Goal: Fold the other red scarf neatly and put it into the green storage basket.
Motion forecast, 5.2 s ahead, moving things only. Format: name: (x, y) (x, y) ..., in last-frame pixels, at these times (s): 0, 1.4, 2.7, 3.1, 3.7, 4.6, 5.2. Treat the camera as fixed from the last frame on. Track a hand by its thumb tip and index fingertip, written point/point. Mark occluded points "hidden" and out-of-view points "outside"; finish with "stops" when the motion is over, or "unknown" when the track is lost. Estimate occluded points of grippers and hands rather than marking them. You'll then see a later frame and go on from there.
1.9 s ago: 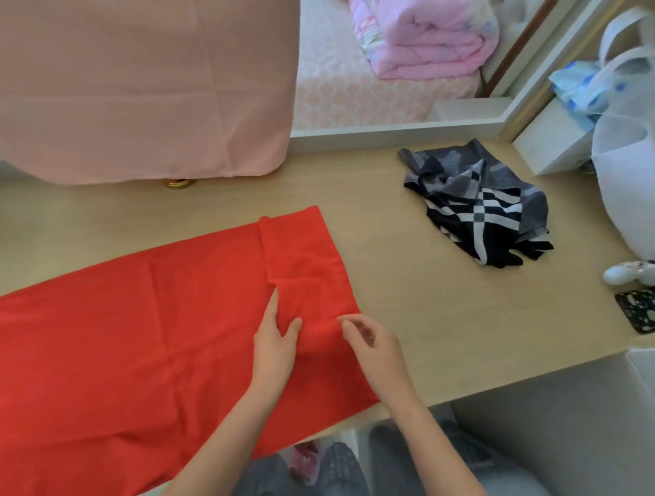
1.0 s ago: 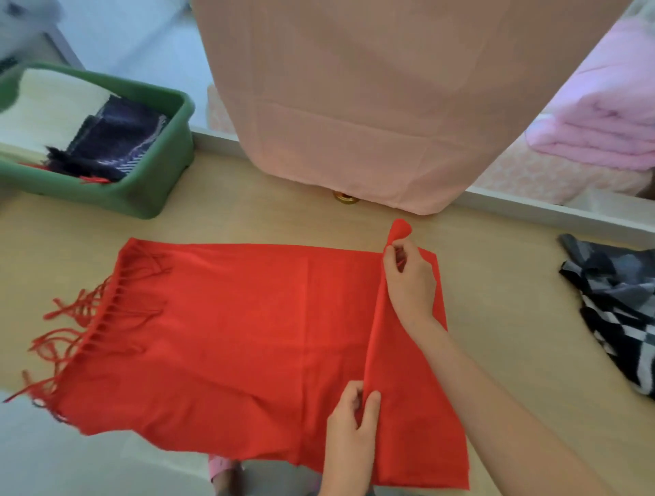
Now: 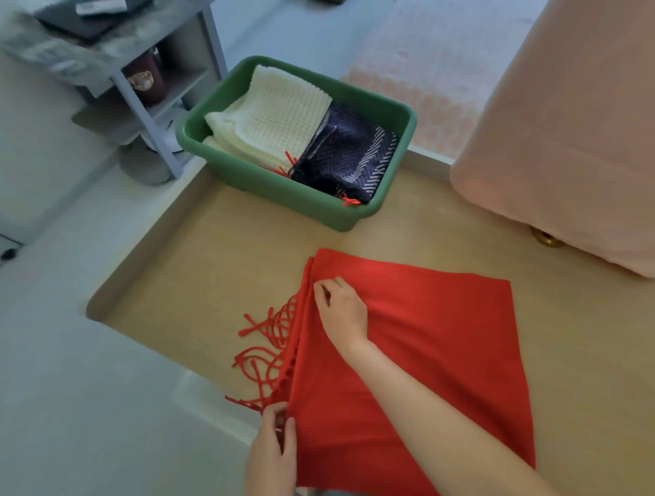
red fringed scarf: (409, 363) (527, 367) (542, 362) (541, 362) (557, 369) (575, 387) (584, 383)
left hand: (291, 418)/(294, 409) (506, 361)/(489, 325) (597, 396)/(579, 363) (592, 398)/(578, 363) outside/(647, 397) outside/(635, 298) outside
right hand: (319, 284)/(315, 285) (561, 355)/(582, 326) outside outside outside outside outside

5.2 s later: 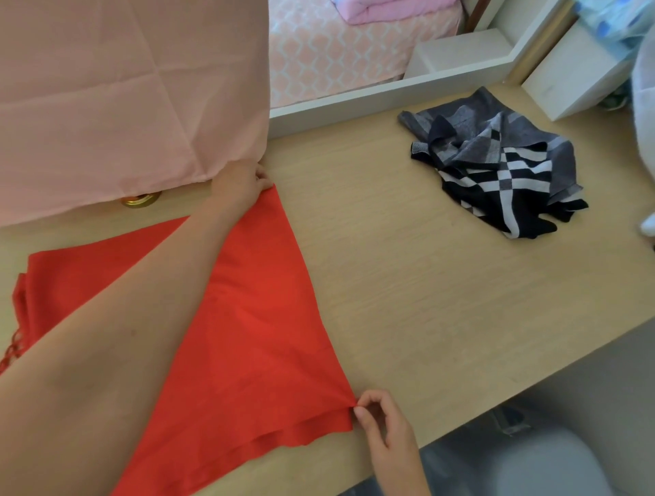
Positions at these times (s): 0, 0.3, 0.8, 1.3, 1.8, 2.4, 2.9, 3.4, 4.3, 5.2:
red fringed scarf: (210, 343) (205, 339) (203, 341) (199, 351) (207, 347) (203, 343) (199, 342) (200, 338) (219, 329) (183, 348)
left hand: (269, 181)/(267, 181) (256, 197)/(249, 195) (253, 208)/(260, 207) (244, 243)/(264, 233) (244, 228)/(233, 216) (256, 212)/(262, 217) (251, 197)/(255, 197) (248, 184)/(255, 185) (278, 181)/(282, 167) (309, 418)/(312, 386)
right hand: (357, 410)/(354, 410) (356, 410)/(354, 410) (352, 415)/(349, 412) (329, 320)/(324, 308) (272, 207)/(275, 208) (300, 241)/(294, 237) (346, 425)/(341, 380) (356, 400)/(351, 402) (325, 424)/(349, 362) (346, 390)/(342, 385)

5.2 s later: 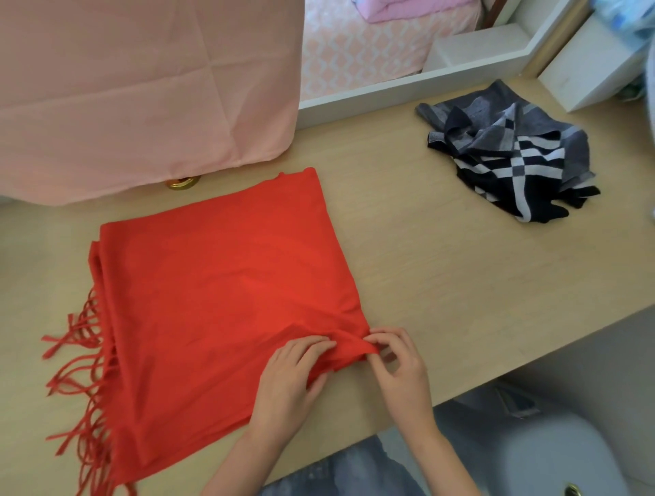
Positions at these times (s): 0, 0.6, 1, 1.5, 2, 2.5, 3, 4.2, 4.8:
red fringed scarf: (225, 307) (224, 311) (221, 311) (228, 309) (236, 310) (245, 314) (252, 306) (253, 307) (259, 308)
left hand: (332, 372)/(335, 345) (309, 338)/(311, 334) (295, 340)/(299, 338) (298, 336)/(305, 325) (296, 321)/(279, 289) (273, 292)/(256, 267) (277, 298)/(264, 266) (256, 280)/(235, 255) (267, 262)/(246, 239)
right hand: (366, 350)/(363, 343) (345, 347)/(359, 315) (337, 348)/(367, 314) (383, 325)/(383, 297) (429, 342)/(418, 312) (371, 243)/(369, 253) (326, 217)/(338, 206) (355, 289)/(362, 284) (326, 186)/(340, 195)

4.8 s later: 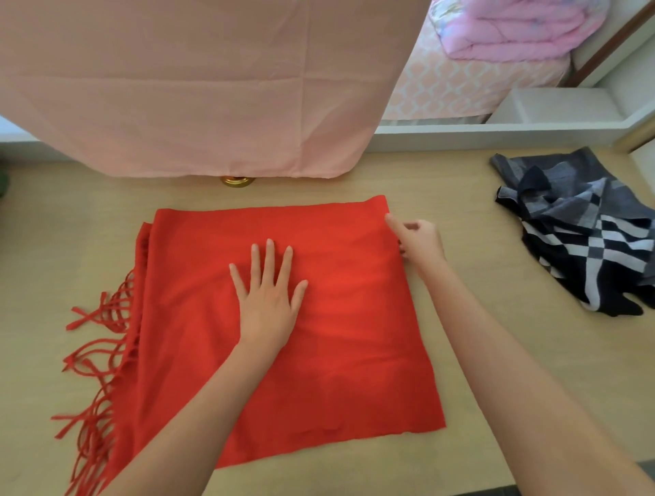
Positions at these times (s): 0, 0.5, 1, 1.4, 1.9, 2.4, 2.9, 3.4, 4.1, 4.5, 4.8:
red fringed scarf: (281, 329) (281, 328) (270, 331) (261, 348) (261, 348) (261, 348) (259, 345) (187, 368) (174, 360) (183, 353) (183, 353)
left hand: (302, 283)/(285, 253) (297, 287)/(283, 256) (291, 373)/(274, 334) (232, 419)/(202, 375) (217, 384)/(194, 343) (388, 377)/(380, 347) (422, 386)/(399, 350) (196, 401)/(200, 389) (170, 412)/(163, 365) (159, 409)/(151, 361) (157, 419)/(157, 370)
right hand: (382, 218)/(391, 230) (392, 239)/(405, 252) (403, 386)/(430, 376) (326, 386)/(359, 331) (339, 371)/(367, 321) (399, 259)/(407, 255) (370, 232)/(375, 229) (218, 195)/(223, 196) (169, 322)/(183, 273) (192, 356)/(200, 306) (205, 434)/(209, 378)

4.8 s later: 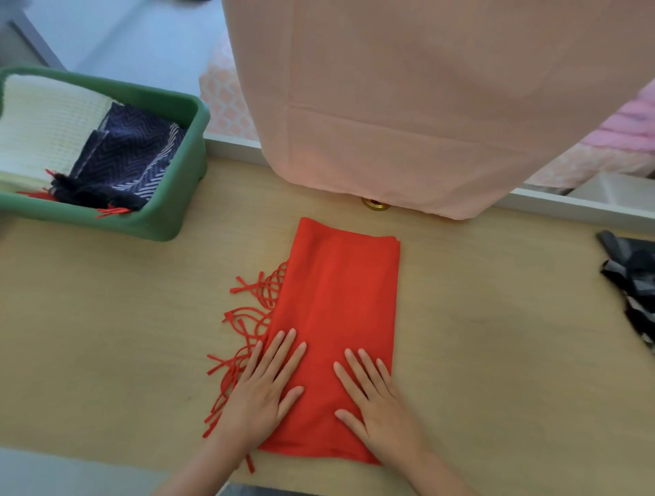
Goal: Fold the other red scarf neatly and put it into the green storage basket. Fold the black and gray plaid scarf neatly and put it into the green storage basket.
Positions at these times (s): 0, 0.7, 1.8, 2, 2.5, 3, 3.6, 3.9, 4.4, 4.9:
red fringed scarf: (327, 335) (327, 337) (353, 262) (350, 262) (317, 298) (109, 136) (104, 141) (112, 144) (114, 154) (114, 154)
left hand: (301, 383)/(300, 343) (259, 428)/(282, 407) (315, 231)/(297, 211) (315, 251)/(288, 236) (272, 287)/(267, 279) (62, 166)/outside (118, 160)/(92, 131) (134, 177)/(105, 158) (254, 204)/(255, 181) (513, 304)/(505, 286)
right hand: (337, 407)/(340, 362) (375, 431)/(360, 417) (404, 255)/(413, 253) (395, 266)/(414, 264) (367, 284)/(377, 272) (144, 72)/(150, 66) (129, 143)/(131, 103) (123, 151)/(134, 115) (294, 223)/(296, 196) (642, 345)/(648, 327)

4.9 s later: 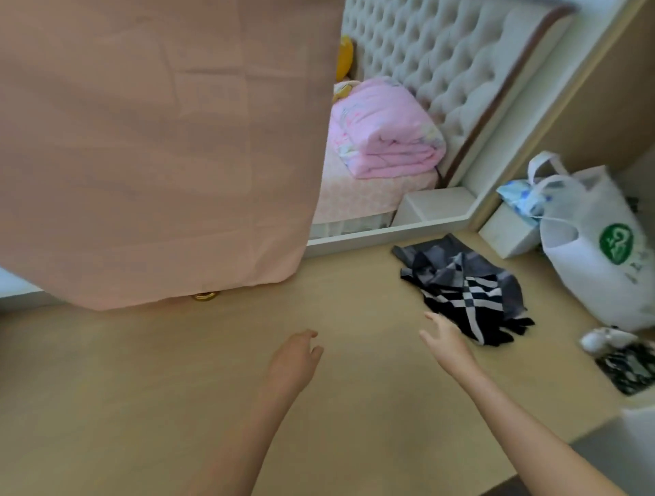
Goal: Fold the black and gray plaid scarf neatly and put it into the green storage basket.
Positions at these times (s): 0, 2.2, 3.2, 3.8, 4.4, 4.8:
black and gray plaid scarf: (466, 288) (339, 382) outside outside outside outside
left hand: (319, 343)/(315, 328) outside outside outside outside outside
right hand: (421, 330)/(424, 313) (182, 474)/(193, 460) outside outside outside outside

